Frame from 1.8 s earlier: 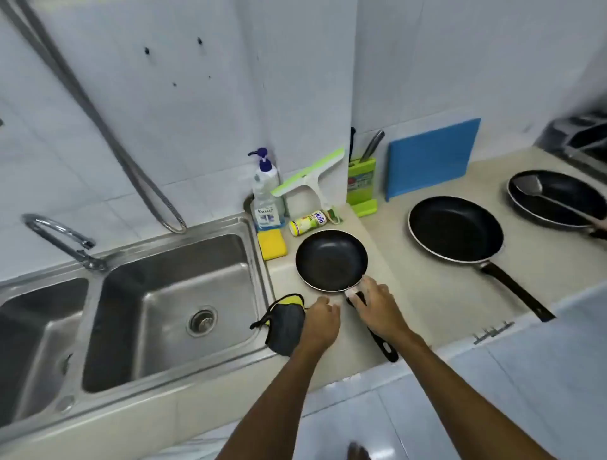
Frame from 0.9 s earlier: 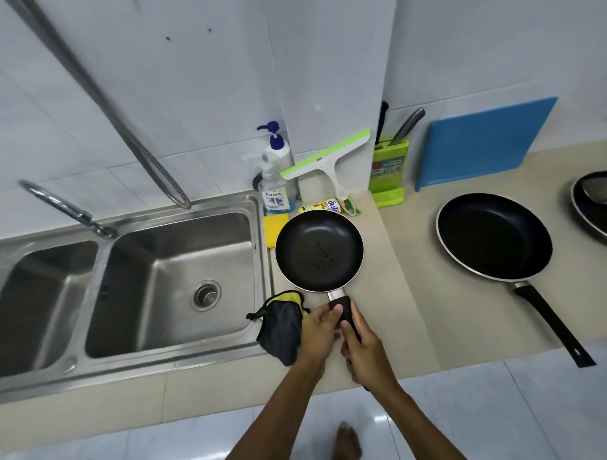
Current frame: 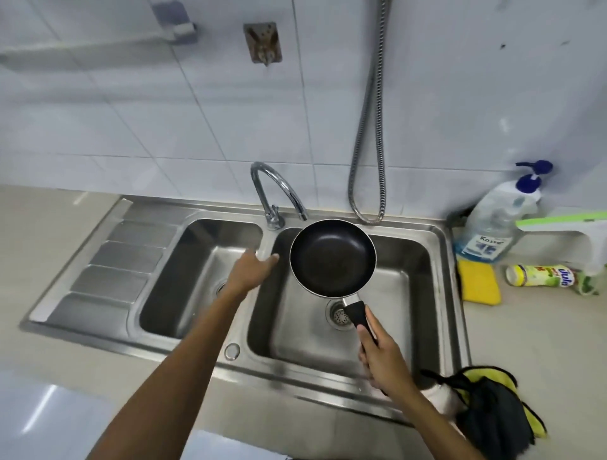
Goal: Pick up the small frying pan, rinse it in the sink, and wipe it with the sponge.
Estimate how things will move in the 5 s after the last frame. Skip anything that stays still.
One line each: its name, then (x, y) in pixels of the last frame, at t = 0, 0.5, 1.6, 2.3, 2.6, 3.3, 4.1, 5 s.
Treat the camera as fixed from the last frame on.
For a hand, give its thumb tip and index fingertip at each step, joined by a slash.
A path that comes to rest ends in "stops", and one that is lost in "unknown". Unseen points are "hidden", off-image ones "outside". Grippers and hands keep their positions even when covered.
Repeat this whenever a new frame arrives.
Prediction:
small black frying pan: (333, 258) (324, 247) (321, 243) (324, 250) (326, 248) (335, 255) (344, 255) (347, 256)
yellow sponge: (479, 283) (479, 283) (479, 283) (479, 283) (479, 283) (479, 283) (340, 256) (328, 254)
chrome faucet lever: (274, 213) (273, 215) (272, 232) (274, 212) stops
left hand: (277, 257)/(260, 253) (273, 235)/(271, 210) (272, 253)/(273, 247) (283, 219)/(277, 208) (290, 276)/(288, 281) (347, 300)/(354, 311) (344, 305)/(344, 324) (339, 304)/(333, 321)
right hand: (360, 324)/(366, 300) (350, 309)/(356, 285) (348, 302)/(356, 281) (349, 312)/(356, 290) (349, 311)/(356, 289) (406, 289)/(410, 280) (344, 274)/(337, 252) (333, 265)/(323, 255)

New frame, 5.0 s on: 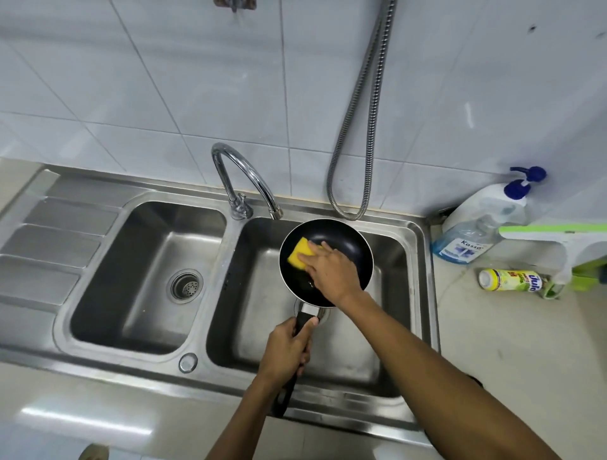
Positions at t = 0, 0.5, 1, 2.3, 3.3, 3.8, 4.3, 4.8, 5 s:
small black frying pan: (326, 263) (333, 267) (332, 263) (319, 257) (334, 269) (282, 256) (273, 255) (286, 257) (294, 261)
yellow sponge: (303, 254) (307, 259) (304, 254) (320, 257) (303, 280) (361, 272) (355, 272) (350, 281) (385, 273)
left hand: (315, 317)/(308, 336) (321, 321)/(314, 339) (320, 317)/(315, 336) (308, 311)/(302, 331) (322, 325)/(316, 344) (280, 311)/(275, 332) (274, 312)/(270, 335) (286, 312)/(282, 335) (292, 316)/(288, 338)
right hand: (309, 268)/(298, 255) (312, 270)/(301, 261) (310, 266)/(300, 257) (326, 273)/(317, 259) (301, 269)/(297, 265) (357, 248)/(354, 253) (354, 267)/(350, 282) (344, 263)/(345, 280) (372, 269)/(385, 259)

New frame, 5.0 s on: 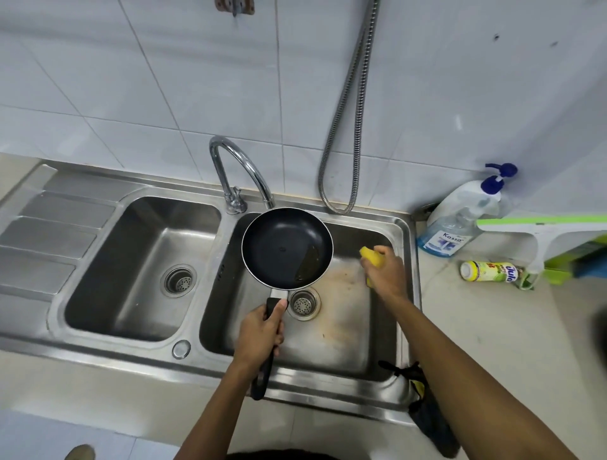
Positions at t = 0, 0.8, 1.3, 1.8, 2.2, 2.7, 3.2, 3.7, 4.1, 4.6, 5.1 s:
small black frying pan: (287, 248) (306, 251) (284, 233) (286, 242) (289, 243) (288, 245) (270, 238) (266, 233) (292, 239) (279, 237) (303, 251)
yellow sponge: (372, 259) (439, 280) stops
chrome faucet lever: (234, 197) (234, 197) (234, 197) (234, 197) (236, 195) (234, 212) stops
left hand: (285, 300)/(280, 321) (309, 299)/(307, 319) (301, 282)/(312, 288) (266, 280)/(265, 290) (240, 205)/(240, 181) (226, 276)/(229, 262) (296, 297)/(308, 303) (296, 295)/(304, 298) (325, 299)/(332, 304) (309, 297)/(316, 301) (326, 305)/(330, 311)
right hand: (361, 260)/(373, 251) (411, 269)/(437, 258) (309, 289)/(304, 279) (313, 301)/(318, 283) (313, 306)/(320, 288) (315, 308)/(322, 293) (298, 309)/(301, 291) (299, 303)/(301, 285) (323, 310)/(328, 288) (309, 310)/(315, 286) (321, 309)/(320, 293)

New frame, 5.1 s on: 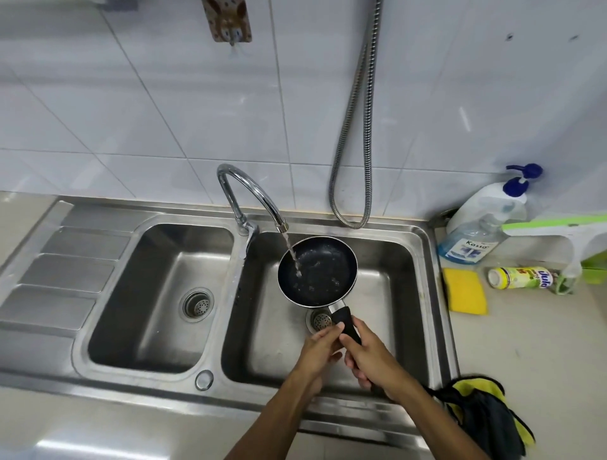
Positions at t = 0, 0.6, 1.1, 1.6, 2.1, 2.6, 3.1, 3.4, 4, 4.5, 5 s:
small black frying pan: (318, 271) (310, 272) (321, 269) (327, 264) (335, 277) (317, 296) (337, 287) (353, 300) (365, 279) (361, 282) (365, 275)
dark gray and yellow cloth: (487, 418) (487, 418) (487, 418) (487, 418) (487, 418) (487, 418) (479, 407) (479, 402) (345, 269) (347, 258) (372, 251)
chrome faucet lever: (249, 239) (249, 239) (244, 231) (245, 216) stops
left hand: (347, 327)/(351, 332) (246, 274)/(250, 269) (243, 245)/(235, 236) (255, 224)/(251, 214) (336, 347)/(339, 342) (351, 346)/(358, 363) (350, 352)/(356, 354) (354, 362)/(349, 386) (341, 355)/(325, 368) (333, 353)/(317, 371) (337, 343)/(321, 359)
right hand: (342, 332)/(340, 315) (339, 339)/(339, 308) (353, 333)/(363, 298) (384, 338)/(367, 292) (377, 358)/(375, 312) (359, 356)/(350, 371) (447, 421)/(461, 387) (489, 412)/(481, 390) (333, 301)/(323, 275) (332, 279)/(332, 253) (359, 270)/(362, 243)

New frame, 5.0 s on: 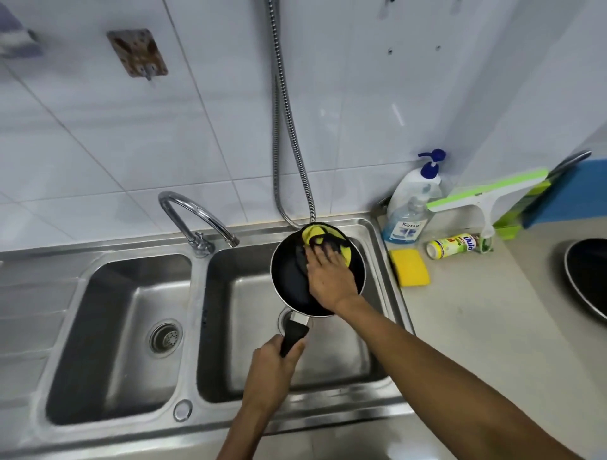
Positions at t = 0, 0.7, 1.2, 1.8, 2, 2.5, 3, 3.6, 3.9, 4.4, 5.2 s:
small black frying pan: (318, 270) (308, 283) (317, 288) (314, 279) (328, 282) (315, 279) (302, 260) (311, 273) (286, 284) (302, 276) (418, 297)
dark gray and yellow cloth: (323, 248) (312, 299) (318, 314) (322, 285) (302, 287) (319, 269) (328, 224) (325, 263) (364, 271) (419, 384) (435, 408)
left hand: (304, 338)/(292, 357) (298, 351)/(288, 368) (306, 357)/(300, 364) (301, 328)/(321, 337) (319, 341)/(330, 353) (321, 351)/(322, 353) (314, 339)/(301, 358) (300, 350)/(294, 349) (261, 355)/(251, 348) (298, 361)/(282, 363) (458, 386)/(456, 399)
right hand: (313, 267)/(313, 242) (313, 322)/(296, 307) (328, 317)/(307, 319) (328, 272)/(311, 269) (304, 277)/(294, 258) (300, 291)/(296, 262) (313, 208)/(309, 211) (324, 254)/(315, 235) (374, 257)/(366, 240) (409, 397)/(402, 378) (467, 381)/(458, 351)

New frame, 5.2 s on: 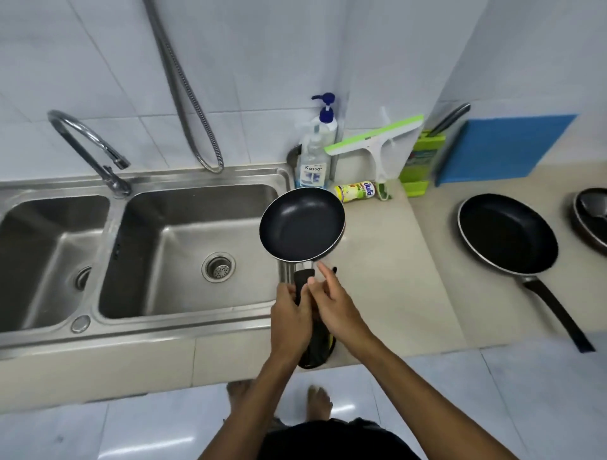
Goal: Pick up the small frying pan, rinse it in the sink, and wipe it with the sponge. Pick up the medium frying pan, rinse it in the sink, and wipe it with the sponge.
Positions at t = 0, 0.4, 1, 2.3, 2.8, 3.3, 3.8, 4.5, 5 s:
small black frying pan: (303, 225) (363, 232) (379, 234) (363, 236) stops
medium black frying pan: (507, 234) (507, 234) (507, 234) (507, 234) (507, 234) (507, 234) (473, 239) (471, 241) (441, 207)
left hand: (305, 284)/(304, 296) (371, 297)/(373, 291) (399, 309)/(391, 289) (394, 309)/(383, 290) (402, 313)/(388, 296) (495, 311)/(478, 288) (555, 291)/(545, 307) (545, 282)/(546, 295) (526, 282)/(531, 301)
right hand: (309, 277)/(314, 259) (375, 293)/(363, 285) (398, 296)/(383, 288) (390, 288)/(377, 285) (396, 286)/(388, 284) (516, 303)/(517, 291) (563, 310)/(561, 298) (551, 298)/(548, 285) (537, 315)/(543, 284)

